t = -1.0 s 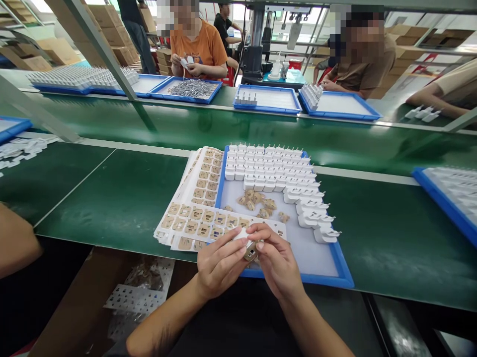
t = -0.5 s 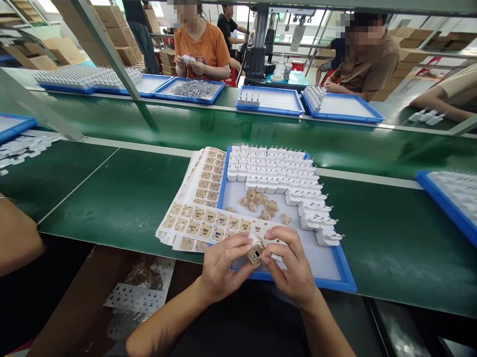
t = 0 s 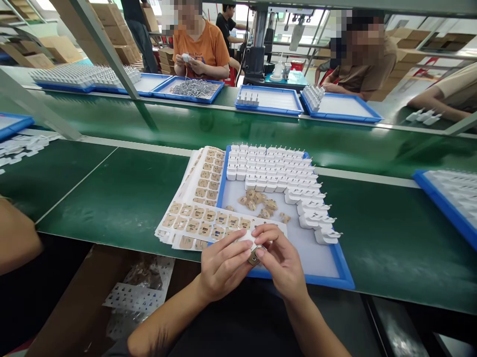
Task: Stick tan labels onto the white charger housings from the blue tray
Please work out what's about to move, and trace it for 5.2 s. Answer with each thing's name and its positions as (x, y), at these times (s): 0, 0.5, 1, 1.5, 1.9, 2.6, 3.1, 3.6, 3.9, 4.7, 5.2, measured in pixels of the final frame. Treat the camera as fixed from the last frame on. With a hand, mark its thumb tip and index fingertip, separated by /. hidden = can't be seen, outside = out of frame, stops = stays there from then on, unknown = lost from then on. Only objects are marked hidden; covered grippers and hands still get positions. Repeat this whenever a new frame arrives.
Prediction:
white charger housing: (250, 246) (252, 247) (255, 250) (252, 246) (194, 204) (156, 184) (134, 172) stops
white charger housing: (250, 183) (250, 183) (250, 183) (250, 183) (250, 183) (250, 183) (250, 183) (250, 183) (250, 183) (258, 208) (260, 235)
strip of tan labels: (217, 224) (217, 224) (217, 224) (217, 224) (234, 229) (222, 228) (228, 240) (226, 240) (228, 234) (223, 226) (223, 226)
tan label: hidden hidden hidden hidden hidden hidden hidden (260, 248) (264, 248) (271, 247) (253, 269)
left hand: (253, 257)/(252, 255) (253, 258)/(255, 256) (253, 260)/(255, 256) (252, 255)/(248, 243) (194, 210)/(191, 195) (160, 174)/(154, 171) (249, 242)/(256, 224) (253, 248)/(259, 234) (249, 242)/(255, 230) (257, 214)/(249, 198) (259, 252)/(262, 225)
right hand: (258, 247)/(256, 246) (261, 244)/(257, 246) (265, 241)/(258, 246) (268, 266)/(261, 267) (283, 220)/(282, 208) (259, 223)/(253, 216) (261, 227)/(253, 225) (259, 242)/(254, 243) (273, 247)/(270, 249) (277, 247)/(276, 249) (263, 262)/(262, 265)

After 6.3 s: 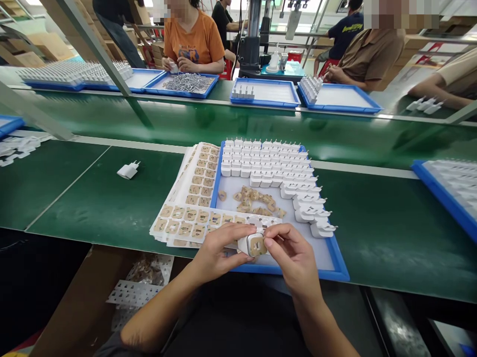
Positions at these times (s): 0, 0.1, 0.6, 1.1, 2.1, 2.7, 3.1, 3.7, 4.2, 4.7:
white charger housing: (250, 244) (250, 244) (249, 244) (249, 242) (245, 243) (249, 248) (251, 245) (151, 171) (135, 171) (135, 171)
tan label: (257, 246) (256, 245) (253, 245) (250, 243) (250, 254) (253, 253) (254, 253) hidden hidden hidden
tan label: hidden hidden hidden hidden hidden hidden hidden hidden (251, 227) (247, 217)
left hand: (253, 258)/(257, 231) (253, 258)/(257, 231) (251, 257)/(257, 232) (247, 251)/(248, 234) (248, 250)/(251, 248) (251, 256)/(250, 245) (251, 253)/(248, 236) (158, 174)/(147, 167) (150, 165)/(138, 166) (239, 221)/(249, 212)
right hand: (267, 237)/(266, 240) (265, 237)/(266, 240) (260, 237)/(262, 240) (247, 245)/(249, 230) (254, 242)/(251, 239) (260, 241)/(255, 238) (262, 260)/(258, 263) (267, 219)/(260, 211) (259, 218)/(251, 217) (261, 223)/(251, 217)

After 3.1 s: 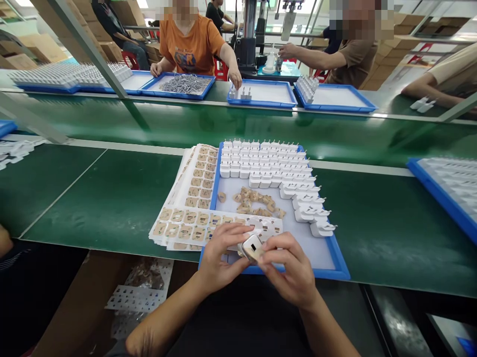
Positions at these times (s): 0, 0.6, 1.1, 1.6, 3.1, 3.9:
white charger housing: (252, 247) (149, 174) (134, 174) stops
white charger housing: (255, 181) (255, 181) (255, 181) (255, 181) (256, 180) (255, 232)
strip of tan labels: (213, 224) (218, 230) (218, 232) (218, 234) (215, 224) (215, 224)
tan label: hidden hidden (251, 228) (247, 218) (263, 231) (260, 263)
left hand: (252, 255)/(249, 238) (156, 176)/(145, 170) (148, 168)/(136, 169) (239, 223)/(249, 213) (255, 186)/(258, 176) (255, 245)/(251, 223)
right hand: (263, 262)/(259, 265) (267, 220)/(260, 212) (259, 219)/(251, 219) (261, 224)/(251, 219) (273, 229)/(271, 230) (268, 254)/(268, 257)

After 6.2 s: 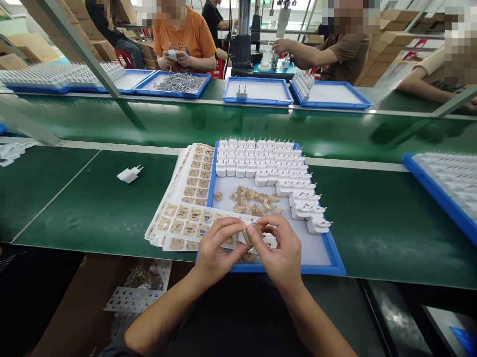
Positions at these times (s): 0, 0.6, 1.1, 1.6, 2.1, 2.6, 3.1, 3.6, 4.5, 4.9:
white charger housing: (249, 235) (248, 233) (248, 235) (248, 239) (244, 241) (241, 240) (242, 241) (245, 244) (133, 173) (130, 173)
strip of tan labels: (209, 222) (209, 222) (209, 222) (209, 222) (209, 222) (209, 222) (209, 222) (209, 222) (215, 229) (222, 230)
tan label: (253, 235) (251, 235) (250, 244) (251, 247) (247, 240) (247, 250) (249, 250) (248, 249) hidden hidden
left hand: (246, 241)/(245, 228) (247, 241)/(241, 237) (248, 242)/(244, 246) (247, 245)/(243, 249) (246, 246)/(240, 239) (241, 247)/(244, 251) (241, 248)/(244, 252) (245, 252)/(244, 248) (138, 176)/(129, 171) (199, 205)/(199, 197)
right hand: (251, 229)/(257, 222) (248, 238)/(249, 223) (254, 237)/(251, 232) (258, 239)/(251, 235) (257, 242)/(249, 244) (249, 238)/(249, 239) (250, 237)/(250, 238) (257, 243)/(251, 245) (255, 217)/(250, 214) (244, 239)/(239, 230)

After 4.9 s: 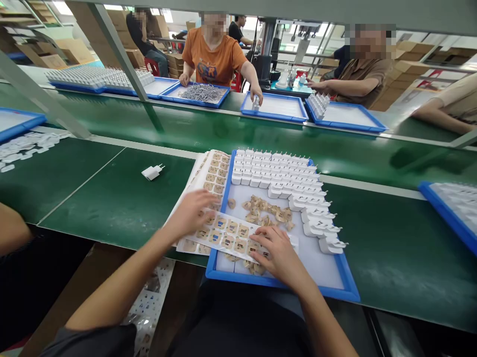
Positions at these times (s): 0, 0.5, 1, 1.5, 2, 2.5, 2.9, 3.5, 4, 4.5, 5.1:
white charger housing: (275, 191) (275, 191) (275, 191) (275, 191) (276, 190) (266, 242) (264, 248) (264, 249) (264, 248) (264, 245) (261, 242)
tan label: hidden hidden hidden (263, 246) (266, 247) (264, 272) (271, 287) (266, 251) (264, 250) (264, 246) (261, 246)
left hand: (213, 210)/(214, 202) (240, 249)/(248, 235) (241, 249)/(247, 236) (246, 240)/(249, 229) (276, 196)/(278, 189) (260, 250)/(262, 228) (264, 261)/(264, 235) (265, 261)/(266, 238) (263, 259)/(266, 238) (261, 255)/(263, 237) (256, 251)/(257, 241)
right hand: (254, 250)/(250, 240) (251, 250)/(247, 242) (250, 243)/(249, 244) (272, 242)/(270, 245) (275, 244)/(272, 246) (273, 269)/(272, 271) (276, 267)/(277, 270) (275, 243)/(275, 244) (270, 245)/(273, 244) (263, 246)/(268, 235) (258, 246)/(258, 237)

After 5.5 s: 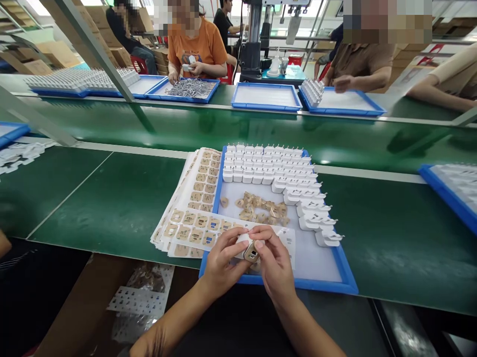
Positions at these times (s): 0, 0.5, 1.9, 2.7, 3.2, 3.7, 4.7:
white charger housing: (247, 247) (248, 248) (226, 228) (136, 179) stops
white charger housing: (279, 186) (279, 186) (279, 186) (279, 186) (279, 186) (279, 186) (265, 232)
strip of tan labels: (223, 231) (223, 231) (223, 231) (220, 235) (225, 242) (228, 238) (235, 245)
tan label: (251, 253) (252, 257) (282, 210) hidden hidden hidden hidden
tan label: hidden hidden hidden (240, 229) (240, 229) (255, 238) (262, 258)
left hand: (250, 254)/(250, 246) (248, 255)/(253, 250) (227, 237)/(217, 221) (180, 177)/(174, 169) (245, 227)/(253, 212) (246, 226)/(253, 211) (262, 234)/(258, 211)
right hand: (256, 242)/(251, 242) (255, 247)/(253, 246) (280, 215)/(277, 207) (264, 227)/(262, 230) (262, 230)/(250, 225) (265, 241)/(258, 243) (272, 255)/(271, 256)

